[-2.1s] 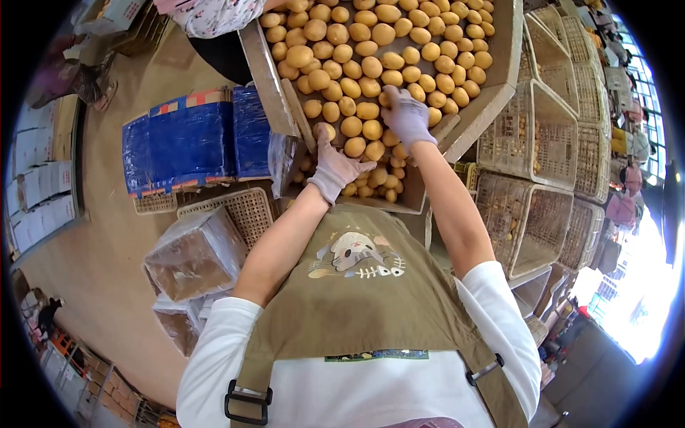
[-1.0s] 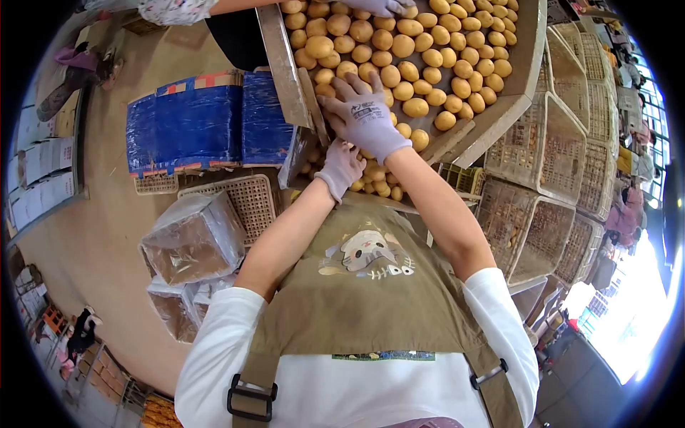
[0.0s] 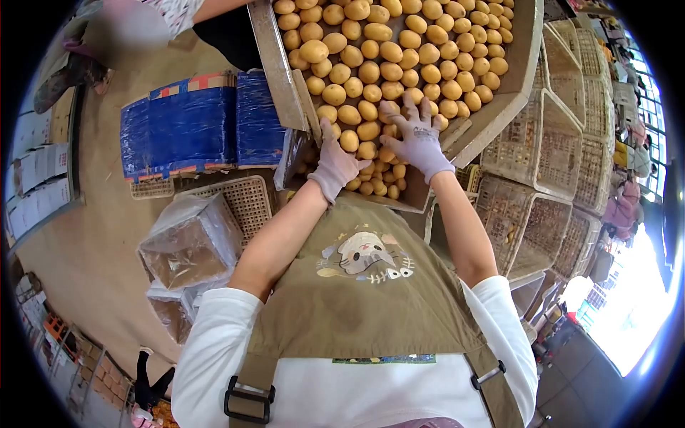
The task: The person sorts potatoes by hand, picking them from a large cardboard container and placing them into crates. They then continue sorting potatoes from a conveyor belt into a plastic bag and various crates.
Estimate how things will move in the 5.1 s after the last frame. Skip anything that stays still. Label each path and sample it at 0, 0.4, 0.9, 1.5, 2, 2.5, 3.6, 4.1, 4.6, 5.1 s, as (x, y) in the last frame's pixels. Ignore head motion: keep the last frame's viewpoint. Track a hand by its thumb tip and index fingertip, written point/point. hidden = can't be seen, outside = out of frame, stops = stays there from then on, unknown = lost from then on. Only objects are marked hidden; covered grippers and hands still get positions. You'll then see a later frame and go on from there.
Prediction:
large yellow potato: hidden hidden hidden hidden hidden (369, 62) (456, 69) (492, 109) (599, 88) hidden
left hand: (321, 119)/(353, 119) (339, 123)/(358, 123) (321, 118)/(354, 123) (333, 123)/(356, 126) (322, 117)/(362, 117) (322, 119)/(354, 127) (324, 116)/(359, 118) (323, 118)/(366, 118) (325, 117)/(363, 116) (347, 130)/(352, 131)
right hand: (383, 139)/(387, 112) (377, 131)/(371, 109) (395, 143)/(400, 111) (401, 102)/(415, 76) (384, 142)/(383, 117) (362, 84)/(361, 73) (435, 75)/(453, 65) (456, 107)/(482, 97) (502, 119)/(515, 100) (417, 124)/(426, 102)

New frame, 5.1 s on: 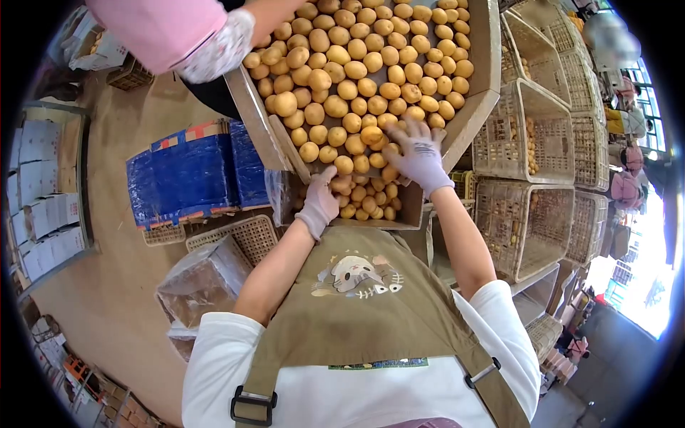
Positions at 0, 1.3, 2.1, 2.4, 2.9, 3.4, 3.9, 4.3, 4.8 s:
small yellow potato: hidden hidden hidden hidden hidden hidden (424, 77) (442, 79) hidden
left hand: (328, 163)/(335, 162) (299, 149)/(338, 144) (320, 168)/(326, 164) (303, 156)/(334, 155) (317, 156)/(340, 153) (308, 154)/(343, 152) stops
right hand: (390, 145)/(395, 123) (376, 169)/(378, 149) (385, 161)/(387, 148) (370, 170)/(366, 146) (334, 162)/(329, 143) (368, 146)/(376, 113) (421, 83)/(424, 72) (431, 82)/(438, 70) (426, 103)/(429, 84)

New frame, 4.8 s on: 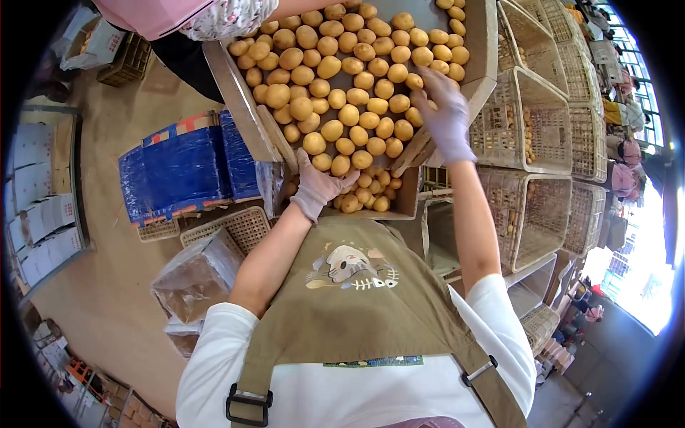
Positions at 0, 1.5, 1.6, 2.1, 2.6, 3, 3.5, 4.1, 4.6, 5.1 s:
left hand: (301, 145)/(336, 141) (300, 151)/(322, 150) (302, 149)/(323, 147) (302, 144)/(336, 142) (298, 143)/(334, 141) (318, 149)/(332, 151) (319, 148)/(335, 145) (330, 160)/(333, 156) (233, 230)/(237, 222) (194, 324)/(163, 332)
right hand: (420, 90)/(422, 70) (372, 136)/(376, 120) (367, 129)/(373, 102) (349, 118)/(349, 100) (366, 122)/(367, 106) (376, 151)/(376, 133) (360, 159)/(357, 125) (352, 142)/(353, 126) (319, 142)/(316, 112) (322, 139)/(315, 112)

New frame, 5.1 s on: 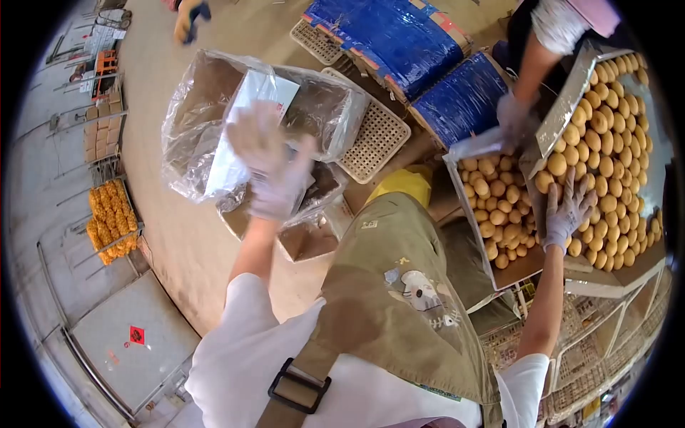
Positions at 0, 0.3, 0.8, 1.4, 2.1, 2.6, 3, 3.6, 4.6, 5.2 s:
white cardboard box with clear plastic liner: (225, 128) (224, 131) (225, 128) (310, 194) (401, 185) (498, 193) (488, 198) (506, 214) stops
small yellow potato: hidden hidden hidden hidden hidden hidden hidden hidden (612, 180) (512, 323)
left hand: (309, 139)/(276, 104) (238, 152)/(216, 135) (233, 152)/(222, 139) (306, 237)/(289, 230) (382, 245)/(371, 227) (477, 210)/(478, 210) (470, 226)/(474, 221) (540, 168)/(539, 204) (547, 174)/(557, 200) (544, 172)/(547, 202)
right hand: (553, 184)/(572, 168) (553, 186)/(572, 171) (553, 188)/(574, 175) (553, 189)/(574, 175) (553, 189)/(575, 175) (553, 188)/(574, 173) (553, 188)/(574, 173) (564, 211)/(575, 197) (610, 191)/(616, 181) (512, 329)/(525, 333)

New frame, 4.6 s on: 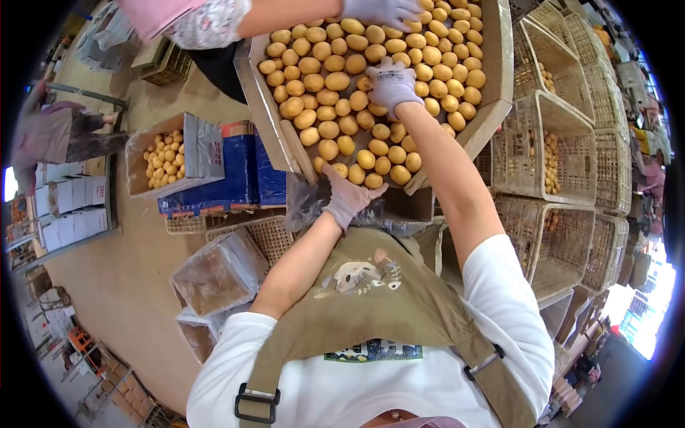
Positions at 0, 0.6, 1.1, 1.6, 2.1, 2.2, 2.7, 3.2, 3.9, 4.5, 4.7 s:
white cardboard box with clear plastic liner: (364, 208) (364, 208) (364, 208) (364, 208) (364, 208) (364, 208) (364, 208) (364, 208) (364, 208) (352, 208) (344, 208)
small yellow potato: (367, 83) (455, 249) hidden hidden hidden hidden hidden hidden hidden hidden hidden
small yellow potato: hidden (381, 132) (381, 132) (381, 132) (373, 131) (370, 132) (451, 251) hidden hidden hidden hidden
right hand: (374, 92)/(373, 76) (460, 253)/(477, 240) (389, 102)/(397, 85) (453, 228)/(462, 214) (362, 143)/(372, 127) (358, 143)/(371, 130) (467, 233)/(478, 220) (388, 99)/(400, 84) (391, 215)/(391, 203) (379, 234)/(374, 227) (367, 218)/(362, 211)

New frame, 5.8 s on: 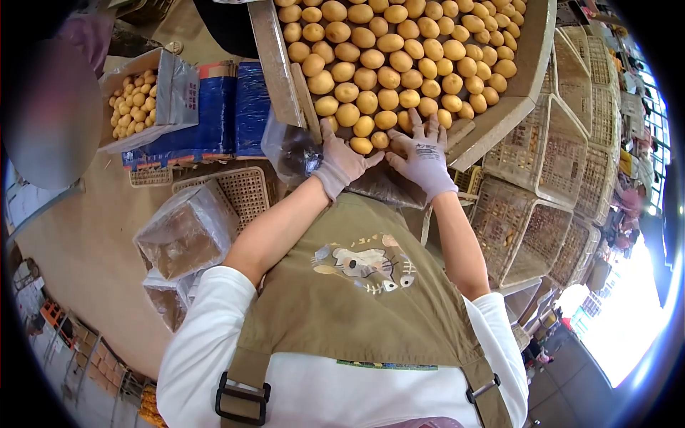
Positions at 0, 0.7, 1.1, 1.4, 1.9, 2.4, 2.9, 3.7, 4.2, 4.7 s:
oval yellow potato: hidden hidden hidden hidden hidden hidden hidden (466, 66) (481, 113) (477, 136)
left hand: (323, 116)/(360, 114) (322, 117)/(357, 119) (325, 117)/(357, 120) (346, 128)/(350, 119) (323, 119)/(356, 119) (334, 120)/(359, 121) (333, 116)/(360, 122) (335, 116)/(373, 121) stops
right hand: (390, 156)/(393, 131) (380, 156)/(380, 123) (386, 150)/(384, 124) (419, 109)/(424, 93) (384, 138)/(384, 106) (381, 121)/(392, 92) (380, 154)/(382, 127) (460, 75)/(462, 59) (500, 113)/(483, 94) (493, 140)/(480, 120)

